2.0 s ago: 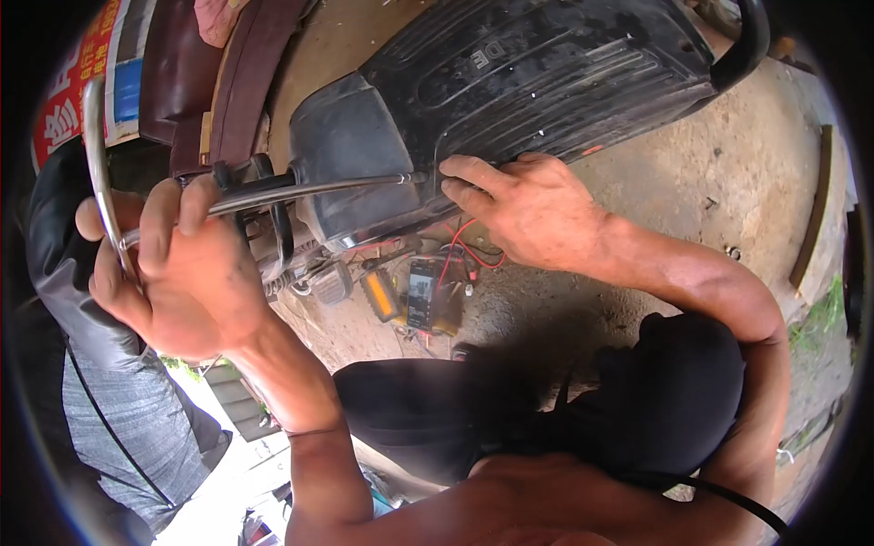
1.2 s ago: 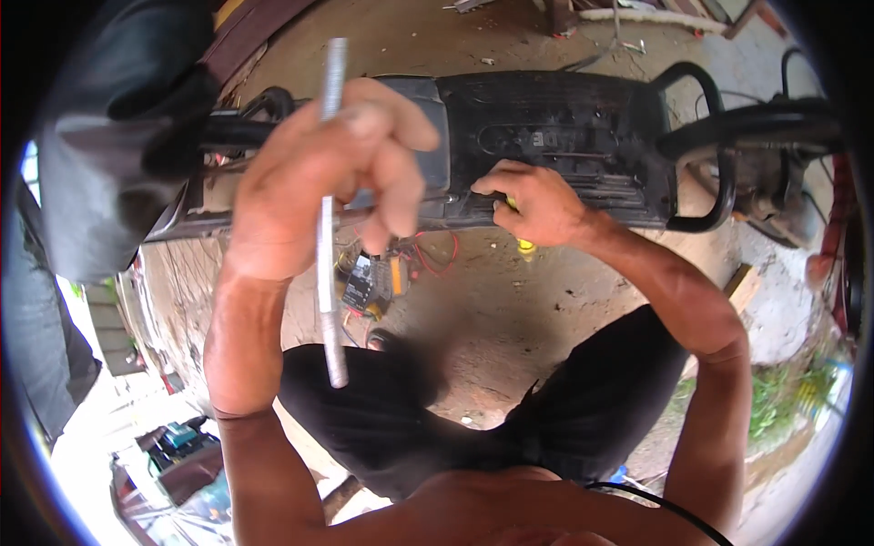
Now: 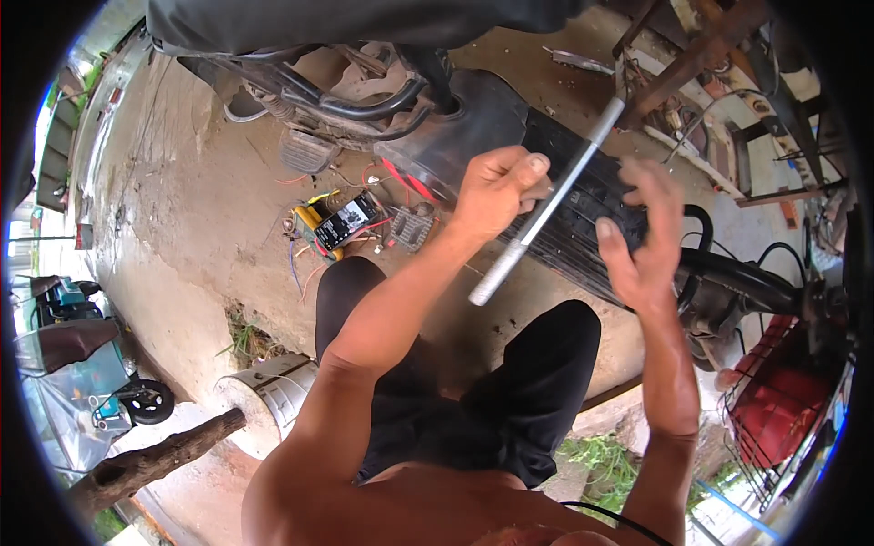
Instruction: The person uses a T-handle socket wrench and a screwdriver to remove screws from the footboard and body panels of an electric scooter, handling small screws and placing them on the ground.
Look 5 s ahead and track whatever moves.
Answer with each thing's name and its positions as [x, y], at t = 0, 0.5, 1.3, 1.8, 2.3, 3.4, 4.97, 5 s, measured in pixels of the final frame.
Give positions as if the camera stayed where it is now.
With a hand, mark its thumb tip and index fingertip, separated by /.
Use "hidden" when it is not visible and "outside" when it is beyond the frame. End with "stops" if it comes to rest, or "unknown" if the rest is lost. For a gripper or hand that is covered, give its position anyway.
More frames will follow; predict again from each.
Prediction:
steel T-handle socket wrench: [553, 199] [579, 183] [595, 180] [599, 194] [585, 191] [561, 193] [567, 177] [567, 178]
left hand: [538, 155]/[541, 184] [560, 159]/[558, 189] [557, 159]/[558, 189] [552, 164]/[555, 193] [544, 163]/[543, 194] [535, 165]/[536, 194] stops
right hand: [600, 219]/[618, 164] [602, 200]/[578, 154] [632, 188]/[637, 172] [607, 157]/[639, 218] [615, 168]/[565, 130] [529, 188]/[563, 187] [515, 123]/[537, 186] [513, 123]/[537, 185]

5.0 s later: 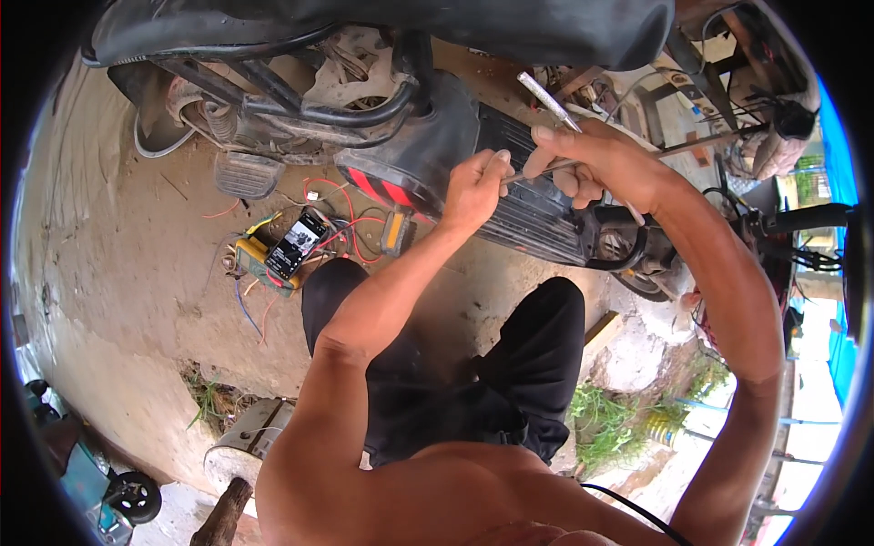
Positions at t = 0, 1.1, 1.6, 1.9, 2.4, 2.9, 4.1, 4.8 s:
steel T-handle socket wrench: [553, 167] [566, 145] [561, 166] [562, 172] [564, 172] [567, 165] [571, 171] [575, 177]
right hand: [537, 126]/[539, 177] [576, 92]/[544, 119] [608, 197]/[585, 148] [609, 206]/[588, 160] [588, 171]/[603, 162] [586, 116]/[592, 156] [589, 148]/[622, 159] [625, 181]/[598, 141]

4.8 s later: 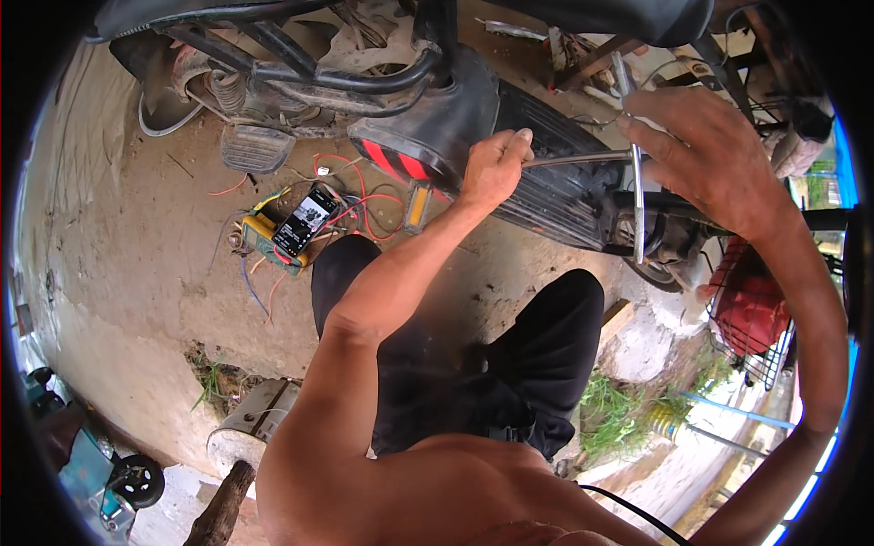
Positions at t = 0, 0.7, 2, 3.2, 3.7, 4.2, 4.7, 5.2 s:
steel T-handle socket wrench: [601, 157] [603, 149] [603, 157] [607, 163] [610, 162] [609, 157] [608, 152] [596, 134]
right hand: [656, 163]/[632, 119] [658, 147]/[641, 99] [625, 136]/[640, 174] [647, 124]/[652, 130] [624, 131]/[656, 182] [656, 170]/[649, 135] [649, 127]/[661, 133] [616, 115]/[626, 154]

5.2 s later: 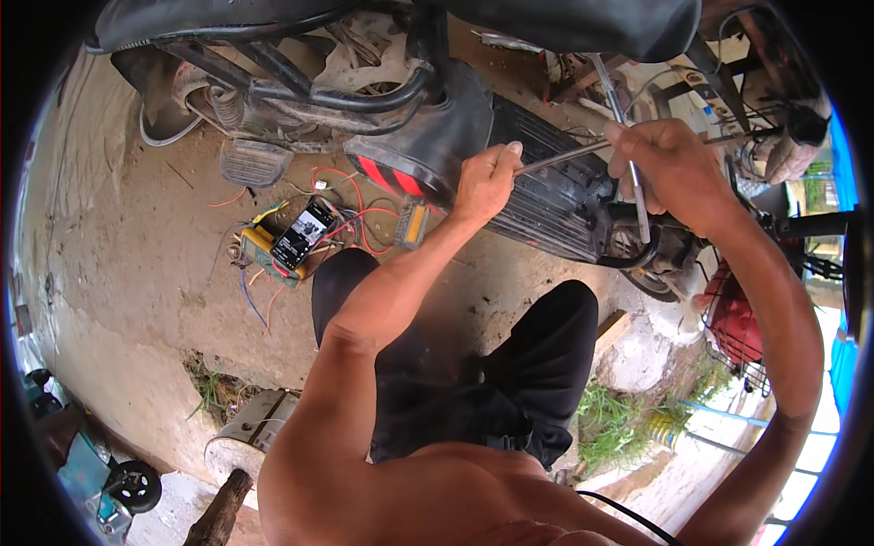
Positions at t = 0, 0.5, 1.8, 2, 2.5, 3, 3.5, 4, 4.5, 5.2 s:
steel T-handle socket wrench: [587, 149] [595, 165] [568, 279] [554, 281] [451, 287] stops
small metal screw: hidden hidden hidden hidden hidden hidden hidden hidden [526, 234] [541, 186]
left hand: [517, 144]/[515, 171] [515, 145]/[516, 174] [533, 279]/[535, 269] [523, 304]/[513, 296] [440, 294]/[429, 291] [424, 303]/[417, 297] [459, 312]/[457, 307] [495, 305]/[494, 298] [521, 238]/[527, 228] [537, 191]/[536, 181]
right hand: [606, 130]/[617, 168] [638, 176]/[643, 145] [567, 271]/[582, 290] [539, 280]/[539, 293] [554, 237]/[560, 225] [557, 235]/[559, 229] [557, 234]/[559, 228] [560, 239]/[562, 232] [558, 237]/[560, 229] [544, 186]/[543, 185]

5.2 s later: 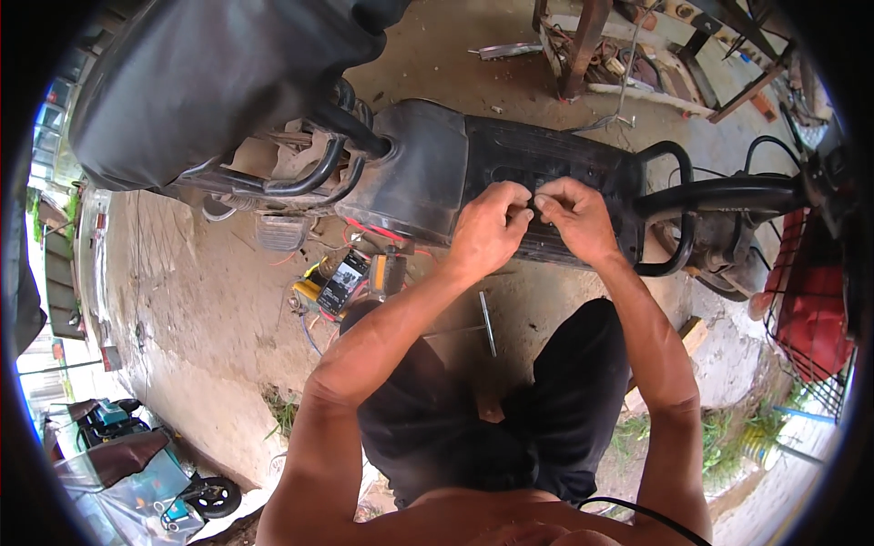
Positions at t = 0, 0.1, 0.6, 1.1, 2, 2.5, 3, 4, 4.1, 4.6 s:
small metal screw: [533, 202] [547, 182] [564, 190] [528, 122] [517, 127] [478, 133] stops
left hand: [525, 209]/[522, 198] [520, 190]/[517, 177] [524, 169]/[515, 149] [523, 177]/[514, 153] [523, 183]/[515, 156] [527, 182]/[518, 157] stops
right hand: [539, 200]/[539, 199] [550, 180]/[550, 179] [562, 191]/[563, 187] [528, 124]/[529, 117] [518, 132]/[520, 123] [489, 133]/[486, 130] [485, 129]/[479, 127] [497, 129]/[496, 128] [515, 171]/[512, 169] [492, 318]/[496, 307]

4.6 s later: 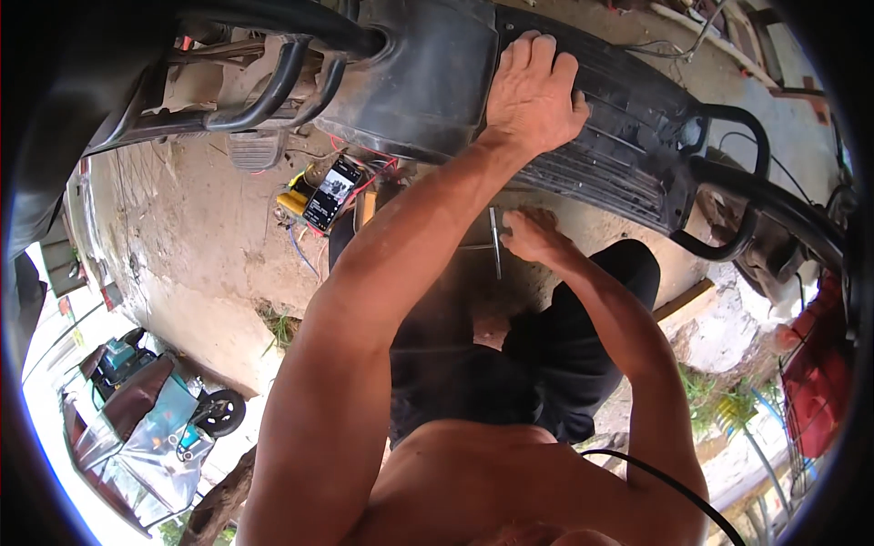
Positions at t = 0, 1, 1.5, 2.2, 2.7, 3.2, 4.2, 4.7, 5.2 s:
yellow-handled screwdriver: hidden hidden [468, 225] [646, 44] [598, 32] [591, 27] outside outside outside
right hand: [504, 240]/[509, 227] [462, 192]/[449, 176] [484, 223]/[475, 217] [681, 62]/[691, 43] [620, 38]/[635, 22] [614, 33]/[628, 16] outside outside outside

